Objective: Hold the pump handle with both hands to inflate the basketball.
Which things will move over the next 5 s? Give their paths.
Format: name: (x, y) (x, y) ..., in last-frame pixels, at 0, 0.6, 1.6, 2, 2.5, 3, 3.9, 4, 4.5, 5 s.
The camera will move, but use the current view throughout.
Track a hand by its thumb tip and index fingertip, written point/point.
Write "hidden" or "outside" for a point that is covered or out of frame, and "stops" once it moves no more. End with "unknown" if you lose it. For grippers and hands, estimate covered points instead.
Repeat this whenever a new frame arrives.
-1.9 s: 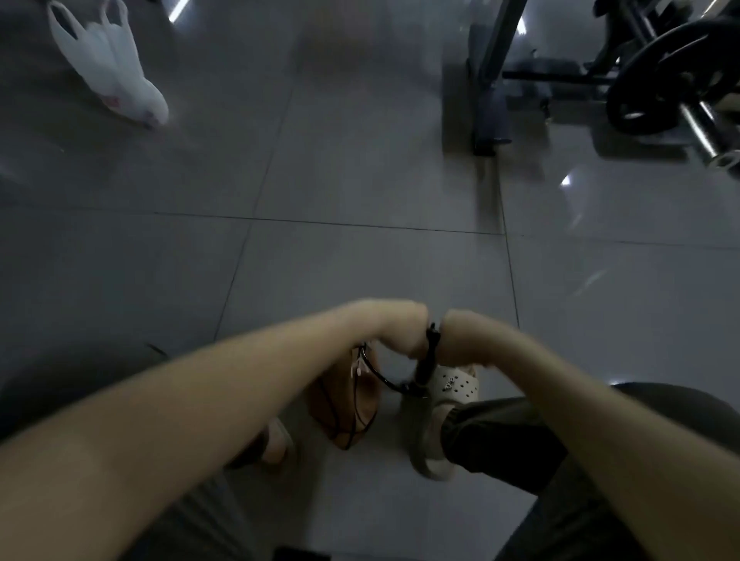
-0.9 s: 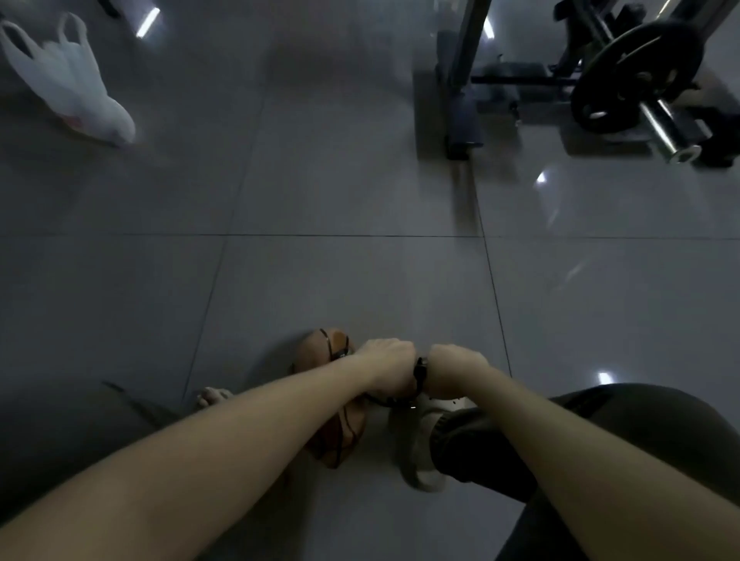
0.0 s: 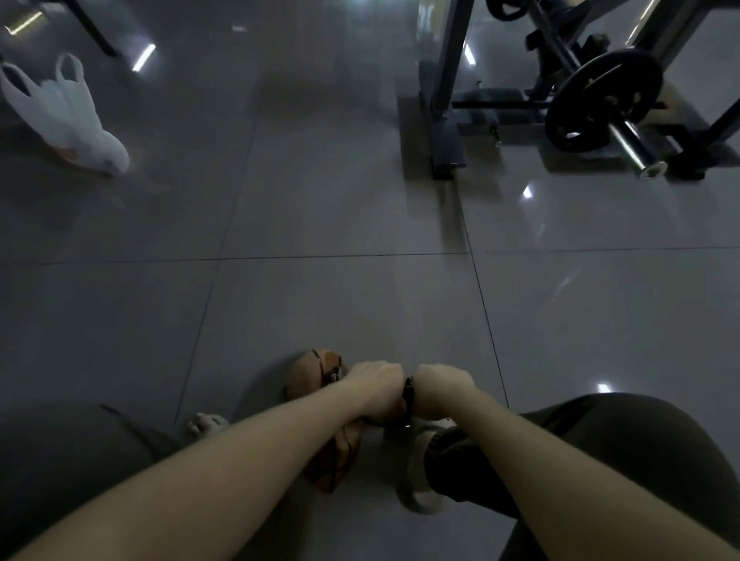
black hand air pump: (408, 396) (401, 375) (404, 390) (408, 371) (406, 394) (416, 348) (411, 369) (411, 387) (407, 370) (410, 395)
left hand: (399, 401)/(392, 391) (394, 367)/(382, 367) (397, 389)/(390, 385) (398, 368)/(391, 367) (401, 397)/(393, 388) (404, 336)/(396, 335) (399, 365)/(393, 364) (401, 391)/(392, 389) (395, 369)/(386, 368) (402, 400)/(394, 394)
right hand: (413, 401)/(420, 398) (421, 377)/(426, 372) (414, 392)/(419, 390) (423, 374)/(431, 372) (416, 396)/(423, 396) (435, 342)/(442, 338) (423, 372)/(434, 368) (423, 396)/(430, 395) (420, 372)/(430, 371) (416, 401)/(424, 401)

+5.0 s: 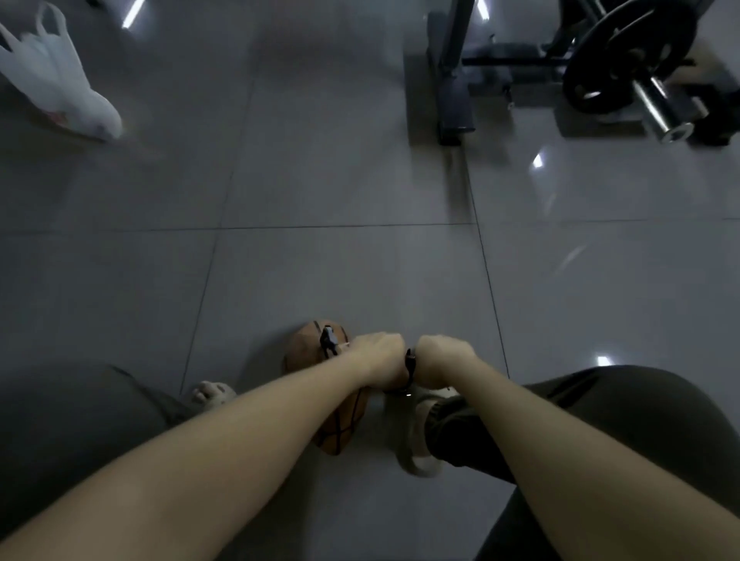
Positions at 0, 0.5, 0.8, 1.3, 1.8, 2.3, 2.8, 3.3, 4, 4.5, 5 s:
black hand air pump: (410, 365) (414, 332) (408, 362) (419, 320) (407, 361) (409, 333) (409, 364) (411, 360) (411, 341) (407, 361) (407, 356)
left hand: (401, 370)/(394, 364) (398, 322)/(390, 321) (401, 365)/(395, 355) (402, 305)/(392, 302) (401, 361)/(394, 348) (396, 329)/(388, 327) (402, 358)/(391, 352) (401, 364)/(395, 353) (400, 336)/(391, 337) (396, 366)/(387, 363) (402, 361)/(394, 352)
right hand: (416, 371)/(424, 371) (434, 328)/(440, 325) (416, 370)/(425, 368) (442, 311)/(442, 306) (415, 367)/(418, 361) (425, 334)/(430, 334) (422, 369)/(427, 365) (427, 376)/(430, 373) (435, 347)/(439, 344) (423, 374)/(427, 367) (418, 365)/(425, 364)

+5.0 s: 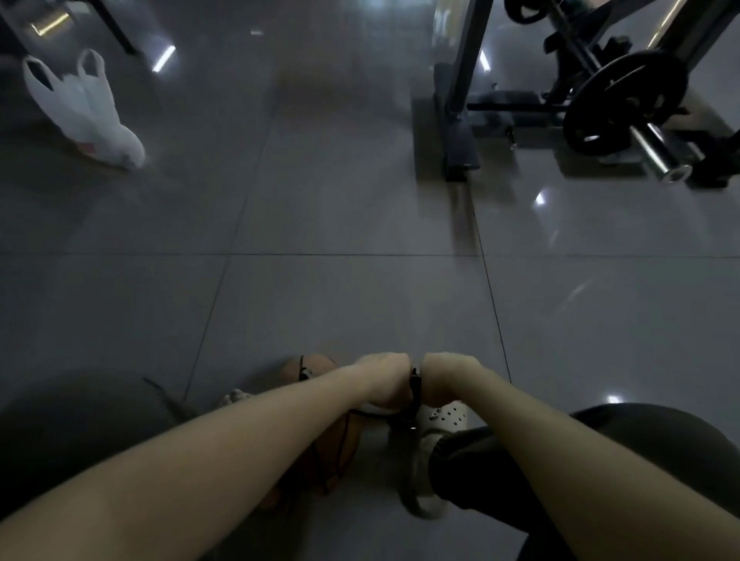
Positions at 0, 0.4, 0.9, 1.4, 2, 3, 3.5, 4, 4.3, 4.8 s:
black hand air pump: (415, 389) (420, 367) (415, 393) (425, 352) (417, 382) (424, 341) (416, 386) (416, 367) (418, 396) (415, 357)
left hand: (410, 394)/(401, 384) (407, 363)/(402, 358) (406, 394)/(400, 386) (408, 335)/(404, 334) (407, 385)/(401, 380) (413, 324)/(405, 322) (409, 395)/(403, 385) (404, 360)/(398, 358) (410, 402)/(405, 389) (401, 343)/(397, 345)
right hand: (426, 399)/(433, 397) (443, 367)/(445, 363) (423, 398)/(432, 397) (450, 345)/(450, 339) (436, 396)/(442, 389) (448, 332)/(449, 328) (420, 396)/(429, 395) (440, 369)/(444, 366) (428, 407)/(433, 403) (442, 355)/(445, 352)

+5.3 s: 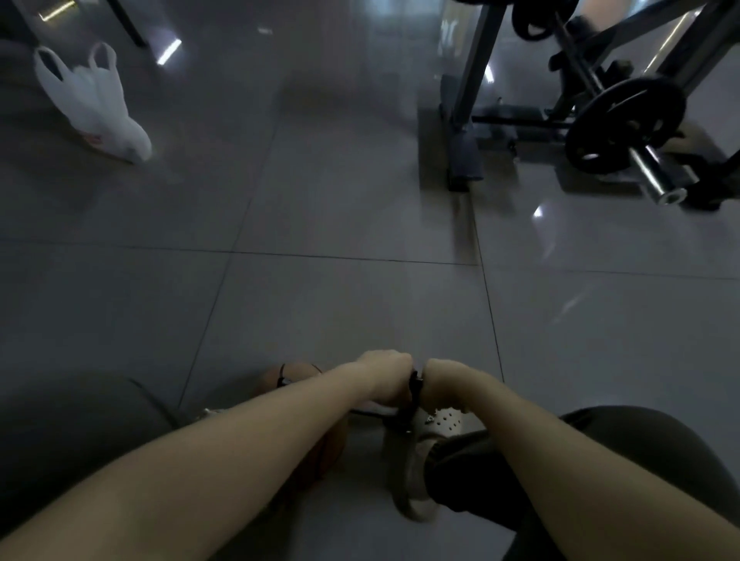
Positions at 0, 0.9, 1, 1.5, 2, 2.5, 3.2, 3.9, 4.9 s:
black hand air pump: (415, 391) (422, 359) (426, 345) (413, 388) (413, 381) (416, 385) (411, 396) (414, 394) (415, 390)
left hand: (406, 396)/(400, 388) (415, 348)/(407, 347) (414, 327)/(412, 324) (404, 391)/(402, 387) (413, 371)/(398, 369) (411, 379)/(402, 377) (403, 396)/(396, 389) (412, 398)/(402, 385) (408, 392)/(405, 391)
right hand: (424, 408)/(429, 398) (445, 361)/(450, 354) (452, 338)/(453, 333) (421, 394)/(427, 396) (432, 381)/(437, 380) (426, 373)/(439, 368) (424, 409)/(428, 398) (424, 401)/(431, 398) (432, 402)/(439, 395)

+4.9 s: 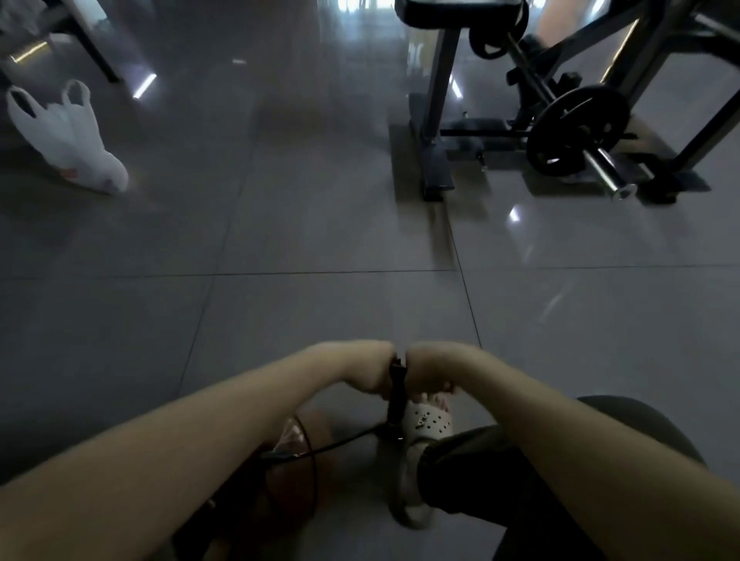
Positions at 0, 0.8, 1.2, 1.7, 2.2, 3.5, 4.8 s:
black hand air pump: (397, 391) (400, 377) (402, 396) (402, 347) (399, 400) (397, 391) (401, 373)
left hand: (389, 394)/(386, 393) (394, 376)/(389, 374) (392, 401)/(386, 396) (393, 331)/(391, 330) (393, 408)/(385, 403) (389, 391)/(382, 392) (395, 372)/(389, 371)
right hand: (414, 402)/(419, 394) (416, 380)/(422, 375) (408, 404)/(415, 403) (423, 336)/(426, 332) (406, 411)/(412, 405) (404, 394)/(412, 393) (419, 377)/(425, 372)

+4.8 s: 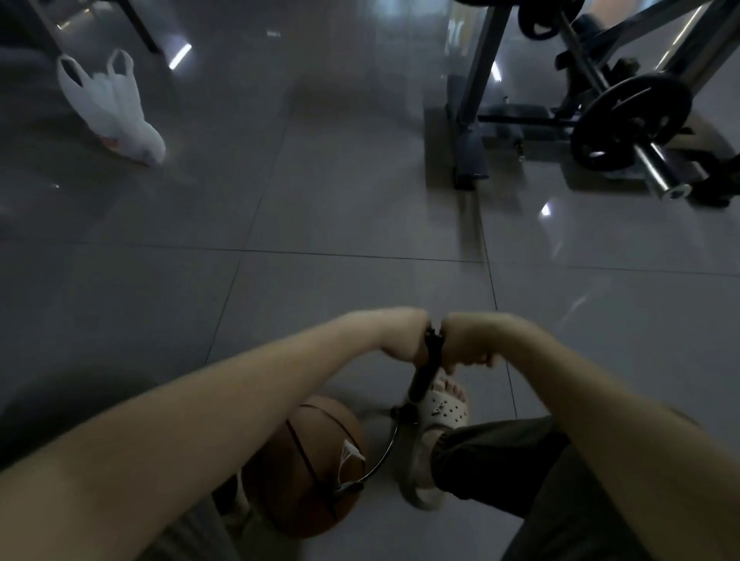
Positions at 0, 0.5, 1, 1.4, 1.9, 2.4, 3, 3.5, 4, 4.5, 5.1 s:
black hand air pump: (427, 362) (421, 387) (426, 349) (421, 380) (420, 371) (420, 370) (422, 381) (426, 364) (420, 379) (424, 378) (430, 347)
left hand: (421, 360)/(415, 360) (414, 391)/(411, 383) (417, 339)/(412, 337) (414, 389)/(410, 385) (420, 364)/(408, 362) (415, 366)/(403, 365) (416, 384)/(409, 375) (422, 356)/(412, 355) (413, 380)/(405, 376) (415, 385)/(410, 380) (422, 336)/(420, 336)
right hand: (446, 368)/(451, 364) (432, 392)/(436, 388) (447, 347)/(450, 344) (428, 390)/(433, 389) (435, 372)/(440, 371) (433, 377)/(441, 371) (427, 383)/(433, 384) (442, 364)/(448, 364) (432, 389)/(443, 388) (429, 382)/(438, 384) (454, 344)/(455, 341)

